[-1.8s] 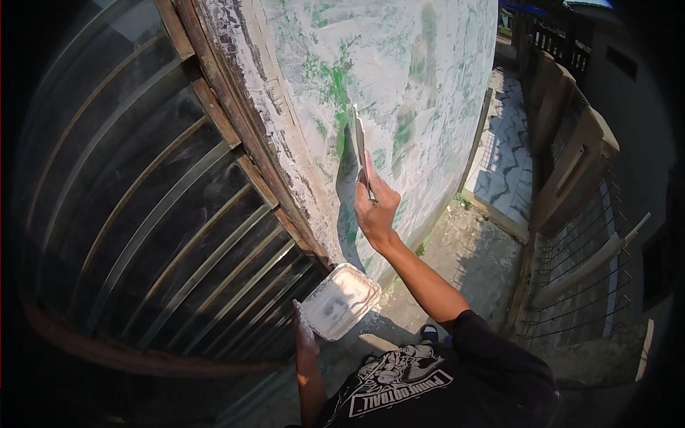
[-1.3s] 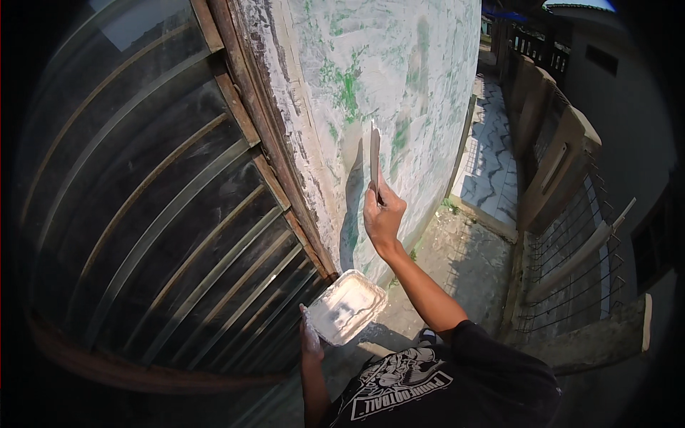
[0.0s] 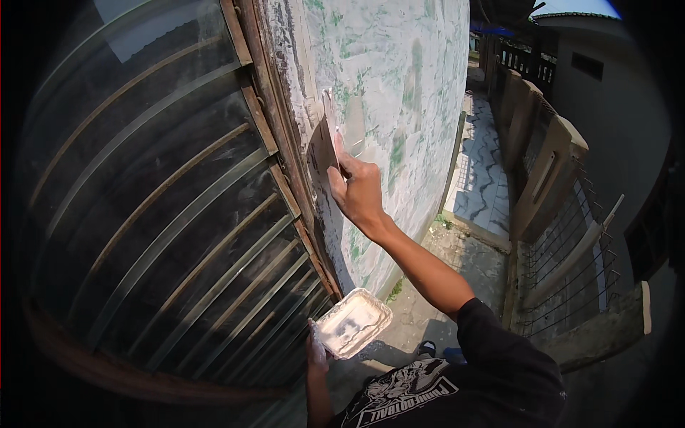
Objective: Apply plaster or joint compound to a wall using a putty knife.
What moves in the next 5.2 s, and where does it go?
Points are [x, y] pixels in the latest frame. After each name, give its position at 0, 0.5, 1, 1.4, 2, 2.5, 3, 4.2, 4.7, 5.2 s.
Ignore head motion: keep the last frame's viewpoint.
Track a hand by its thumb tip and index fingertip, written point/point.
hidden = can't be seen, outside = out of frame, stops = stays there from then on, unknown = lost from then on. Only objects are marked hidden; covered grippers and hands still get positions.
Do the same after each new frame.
wide putty knife: [333, 131] [334, 116] [340, 97] [316, 75] [315, 166] [363, 318] [378, 300] [345, 167] [342, 180] [342, 175]
rectangular plastic tub of plaster: [353, 323] [355, 323] [360, 323] [358, 319] [369, 306] [361, 301] [371, 294] [357, 299] [353, 306] [349, 313]
left hand: [308, 322]/[328, 320] [309, 323]/[329, 321] [313, 321]/[333, 319] [315, 318]/[334, 316] [320, 303]/[342, 301] [312, 305]/[334, 298] [323, 299]/[347, 292] [309, 305]/[333, 297] unknown
right hand: [334, 167]/[336, 134] [340, 155]/[342, 121] [347, 136]/[344, 100] [325, 119]/[325, 85] [354, 193]/[342, 180] [403, 300]/[380, 301] [410, 275]/[390, 276] [364, 203]/[362, 169] [354, 218]/[355, 184] [349, 219]/[351, 184]

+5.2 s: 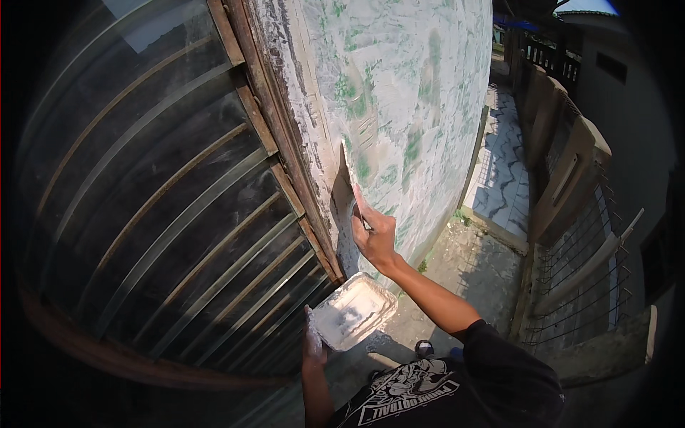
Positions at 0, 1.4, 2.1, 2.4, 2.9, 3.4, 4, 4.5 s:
wide putty knife: [351, 173] [337, 94] [303, 32] outside outside [350, 27] [324, 56] [349, 72]
rectangular plastic tub of plaster: [353, 311] [352, 322] [351, 326] [357, 325] [352, 331] [358, 325] [372, 324] [370, 324]
left hand: [303, 310]/[329, 306] [303, 320]/[326, 317] [303, 324]/[327, 323] [307, 324]/[331, 322] [303, 335]/[326, 327] [310, 330]/[331, 322] [323, 330]/[343, 322] unknown
right hand: [357, 218]/[360, 183] [340, 146]/[345, 109] [315, 86]/[314, 59] [314, 26]/[324, 20] [346, 47]/[351, 25] [353, 75]/[360, 45] [332, 109]/[337, 76] [353, 123]/[362, 84]

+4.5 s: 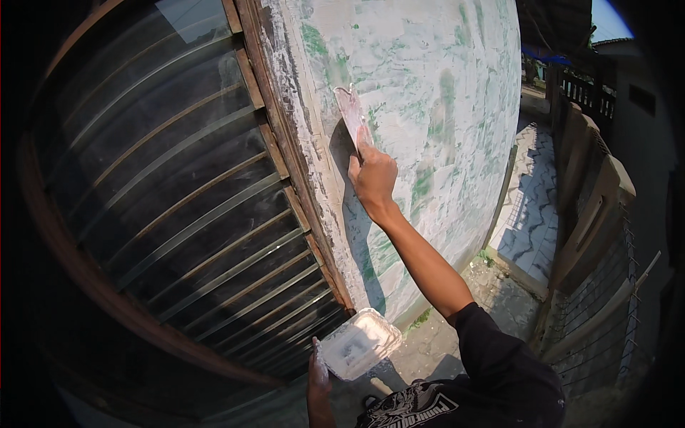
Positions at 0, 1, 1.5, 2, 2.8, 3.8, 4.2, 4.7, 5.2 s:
wide putty knife: [351, 114] [352, 177] [334, 218] [336, 226] [339, 285] [396, 356] [405, 356] [412, 349] [410, 358]
rectangular plastic tub of plaster: [359, 341] [357, 341] [353, 343] [350, 347] [356, 348] [384, 346] [392, 345] [399, 343] [396, 349]
right hand: [353, 158]/[362, 126] [358, 217]/[360, 186] [342, 248]/[343, 221] [339, 260]/[341, 235] [372, 288]/[356, 277] [431, 331]/[399, 337] [435, 329]/[407, 336] [441, 324]/[415, 325] [438, 334]/[411, 337]

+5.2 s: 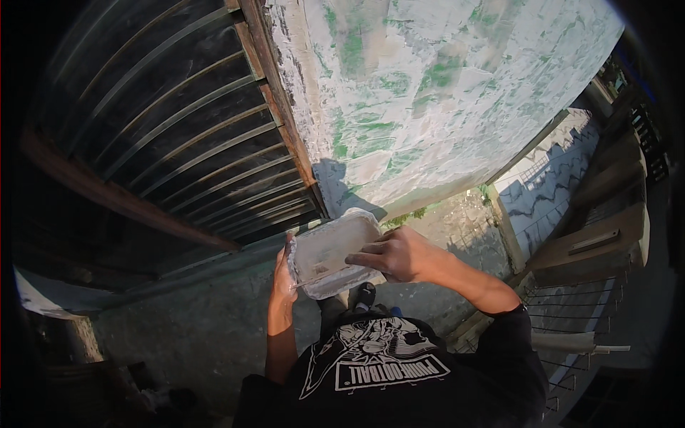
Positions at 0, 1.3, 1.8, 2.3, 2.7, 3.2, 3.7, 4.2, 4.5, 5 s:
wide putty knife: [339, 277] [402, 163] [336, 162] [353, 153] [385, 151] [384, 156] [365, 152] [331, 167] [326, 161] [324, 184]
rectangular plastic tub of plaster: [337, 254] [305, 243] [279, 249] [283, 247] [281, 247] [280, 243] [283, 238] [280, 244] [276, 247] [290, 237]
left hand: [285, 237]/[309, 237] [257, 232]/[267, 227] [236, 237]/[255, 236] [241, 228]/[261, 231] [240, 225]/[255, 227] [242, 221]/[254, 221] [245, 212]/[263, 217] [246, 216]/[264, 223] [242, 220]/[258, 222] [253, 210]/[274, 216]
right hand: [385, 262]/[350, 252] [395, 183]/[404, 172] [330, 180]/[339, 162] [340, 178]/[352, 160] [371, 174]/[387, 158] [364, 179]/[381, 163] [351, 180]/[363, 160] [326, 186]/[334, 170] [318, 180]/[328, 165] [339, 206]/[343, 189]

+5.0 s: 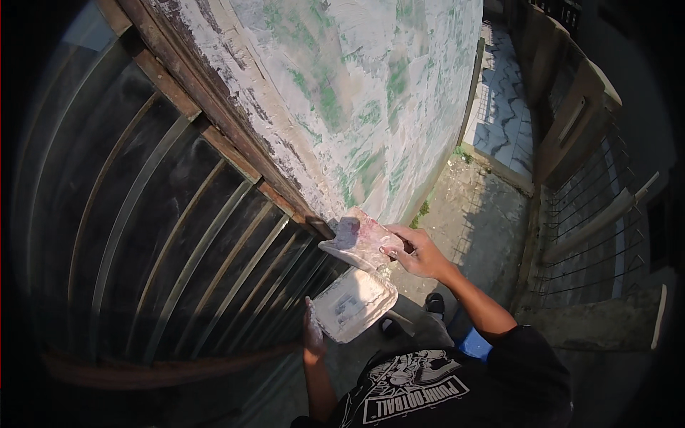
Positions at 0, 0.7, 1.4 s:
wide putty knife: [362, 240] [356, 318] [354, 330]
right hand: [388, 249]/[381, 233] [387, 299]/[355, 305] [394, 307]/[353, 316]

